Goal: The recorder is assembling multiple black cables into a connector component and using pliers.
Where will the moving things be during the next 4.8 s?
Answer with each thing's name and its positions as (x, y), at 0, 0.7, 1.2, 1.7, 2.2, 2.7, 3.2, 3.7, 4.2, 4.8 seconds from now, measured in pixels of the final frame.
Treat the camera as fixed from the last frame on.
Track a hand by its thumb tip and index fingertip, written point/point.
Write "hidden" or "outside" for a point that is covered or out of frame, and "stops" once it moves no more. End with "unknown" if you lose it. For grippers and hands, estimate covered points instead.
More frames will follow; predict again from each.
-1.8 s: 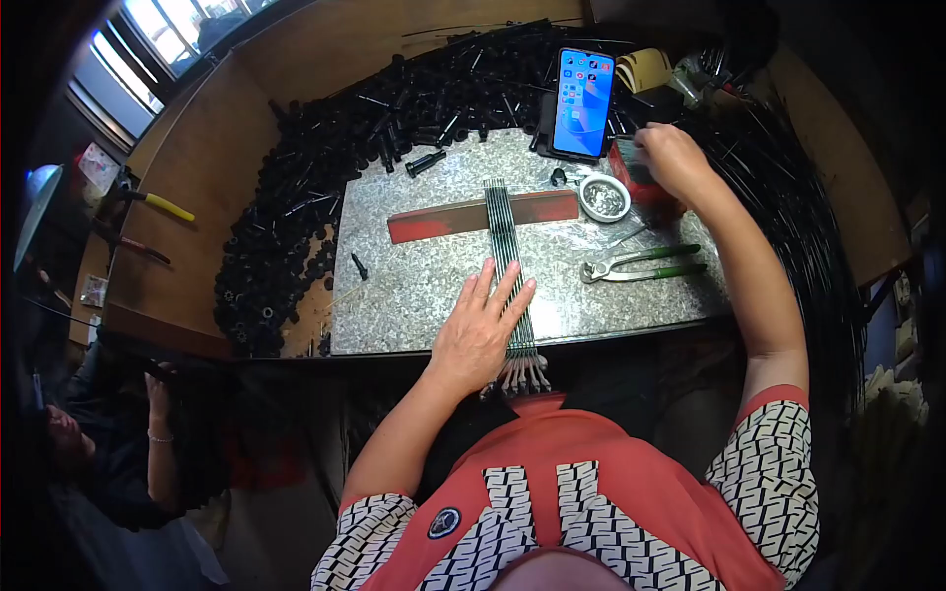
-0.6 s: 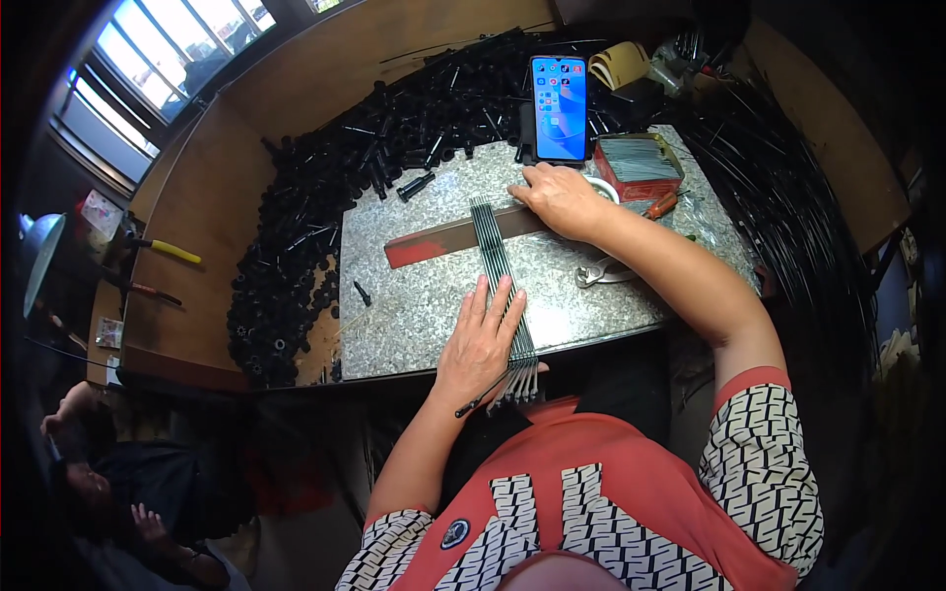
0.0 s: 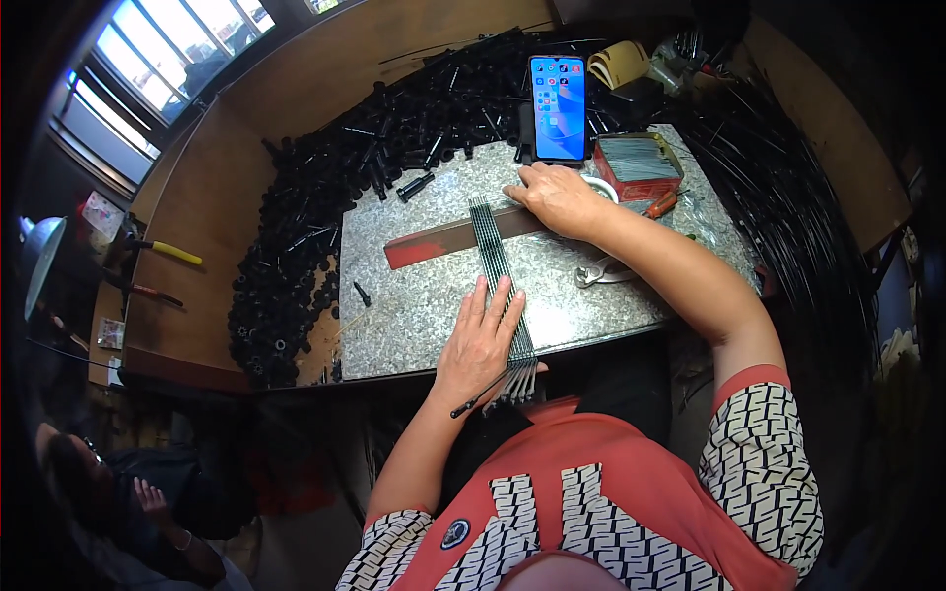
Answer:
bundle of thin black rods: (505, 303) (505, 302) (505, 303) (504, 303) (501, 304) (503, 353) stops
thin silver wire: hidden hidden hidden hidden hidden (627, 185) (547, 299) (546, 313) (595, 299) (566, 320)
right hand: (527, 198)/(522, 193) (520, 198)/(500, 190) (510, 198)/(492, 192) (552, 174)/(519, 162) (657, 163)/(659, 159) (636, 165)/(632, 158) (620, 303)/(575, 294) (617, 308)/(570, 300) (618, 299)/(601, 283) (621, 310)/(593, 307)

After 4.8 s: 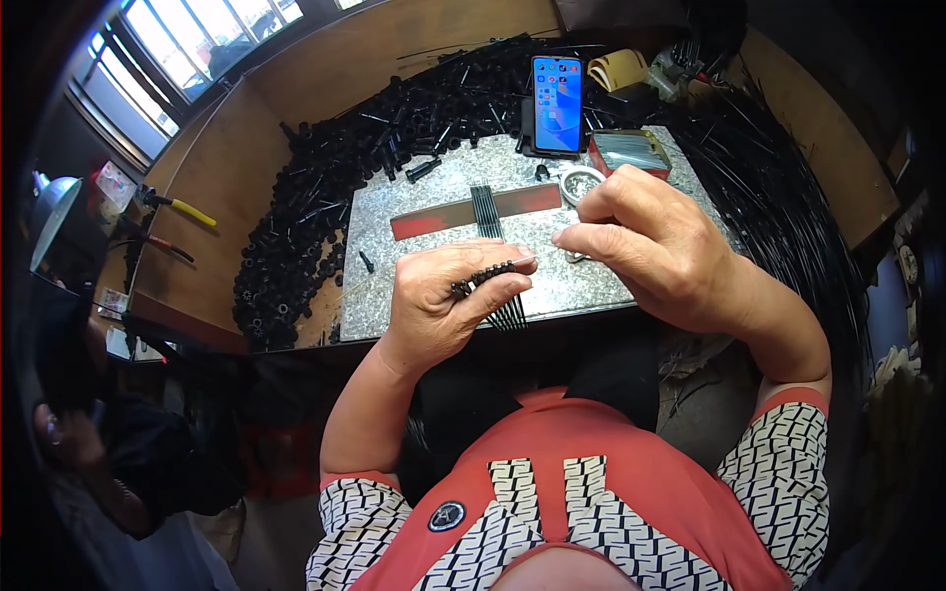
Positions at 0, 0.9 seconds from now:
thin silver wire: (547, 248) (460, 296)
left hand: (526, 282)/(526, 263) (546, 334)/(541, 290)
right hand: (597, 247)/(569, 232) (515, 302)/(480, 262)

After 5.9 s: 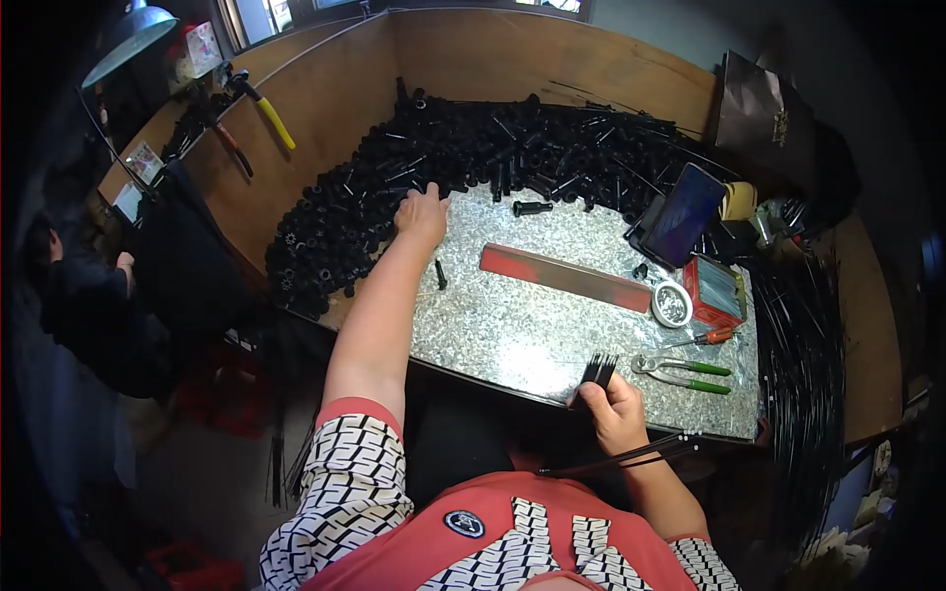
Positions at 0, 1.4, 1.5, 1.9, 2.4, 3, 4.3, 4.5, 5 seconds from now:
short black plastic connector hub: hidden (564, 300) (561, 303) (562, 321) (565, 328) (568, 326) (571, 335) stops
left hand: (448, 202)/(430, 193) (571, 309)/(575, 284) (569, 309)/(573, 284) (557, 314)/(568, 294) (561, 323)/(574, 301) (564, 322)/(574, 299) (569, 359)/(575, 331) (566, 356)/(572, 331) (568, 364)/(576, 341)
right hand: (585, 384)/(578, 394) (580, 378)/(572, 387) (581, 377)/(571, 387) (581, 374)/(570, 384) (576, 375)/(568, 383) (574, 375)/(566, 381) (570, 377)/(565, 377) (567, 380)/(565, 381) (580, 373)/(577, 385)

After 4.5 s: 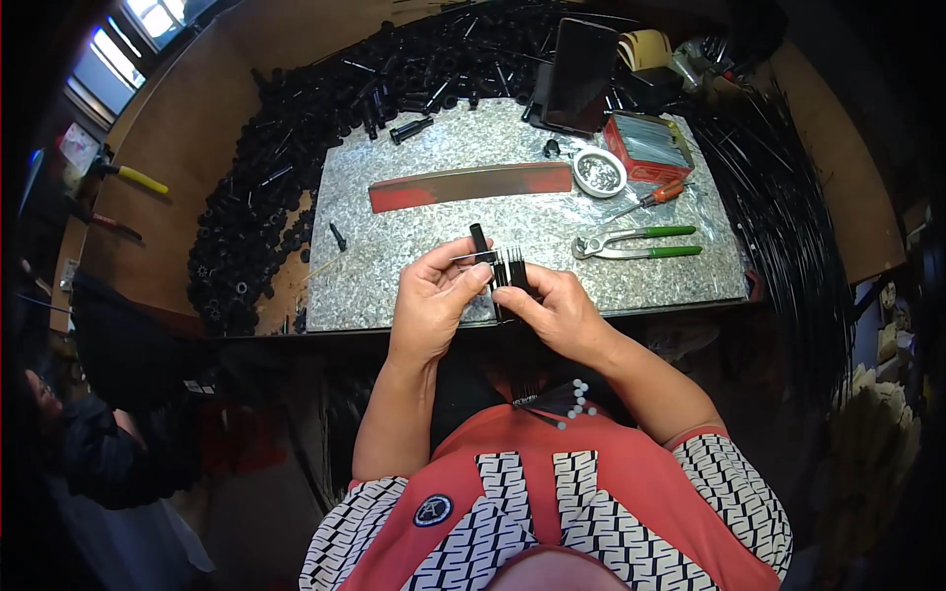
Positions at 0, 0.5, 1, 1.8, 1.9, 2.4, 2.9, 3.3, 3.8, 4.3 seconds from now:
left hand: (486, 270)/(484, 240) (489, 278)/(493, 249) (484, 271)/(464, 218) (485, 274)/(466, 220) (487, 275)/(468, 221) (488, 276)/(470, 222) (481, 280)/(488, 256) (466, 276)/(484, 266) (463, 275)/(492, 261) (464, 277)/(496, 262)
right hand: (499, 295)/(501, 295) (513, 282)/(517, 295) (511, 287)/(506, 290) (502, 292)/(495, 299) (501, 294)/(494, 301) (499, 292)/(493, 301) (497, 302)/(493, 308) (495, 302)/(505, 312) (504, 302)/(509, 315) (502, 301)/(522, 317)

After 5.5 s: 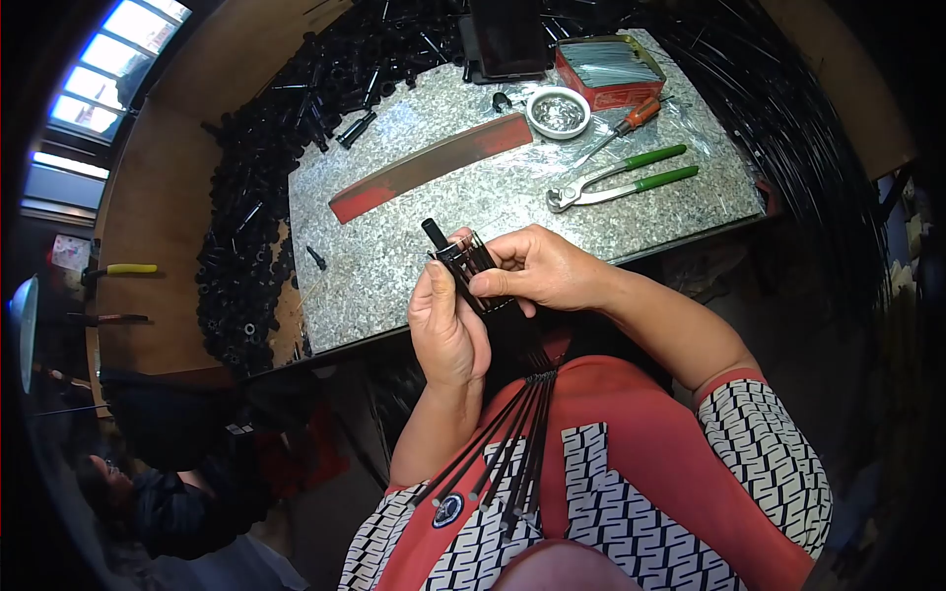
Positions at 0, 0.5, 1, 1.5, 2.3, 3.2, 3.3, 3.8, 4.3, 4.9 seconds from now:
bundle of thin black rods: (513, 328) (513, 331) (515, 333) (509, 324) (487, 314) (500, 328) (498, 333) (528, 325) stops
short black plastic connector hub: (440, 241) (442, 244) (447, 240) (457, 226) (453, 220) (461, 229) (462, 229) (479, 218) stops
long black plastic flanged sleeve: (355, 129) (355, 129) hidden hidden (365, 131) (418, 203) (408, 230) (423, 219) (435, 203) (440, 205)
left hand: (432, 269)/(460, 241) (432, 270)/(459, 241) (436, 264)/(471, 236) (443, 246)/(478, 233) (437, 243)/(475, 213) (448, 247)/(485, 223) (456, 254)/(492, 243) (469, 233)/(520, 234) (459, 232)/(512, 232) (466, 230)/(519, 231)
right hand: (475, 285)/(489, 297) (473, 281)/(489, 297) (475, 279)/(486, 292) (505, 288)/(532, 292) (378, 133)/(369, 128) (457, 200)/(438, 180) (455, 209)/(443, 186) (448, 190)/(411, 152) (455, 179)/(421, 147) (468, 180)/(426, 150)

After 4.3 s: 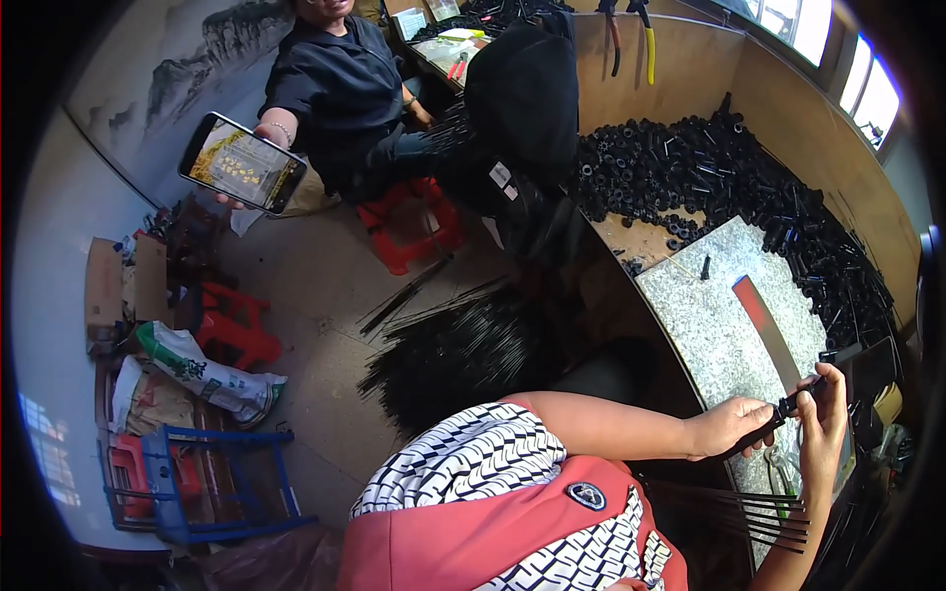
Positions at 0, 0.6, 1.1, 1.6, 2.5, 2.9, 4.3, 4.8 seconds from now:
long black plastic flanged sleeve: (806, 394) (806, 400) (807, 400) (806, 402) (811, 400) (810, 404) (826, 392) (819, 385)

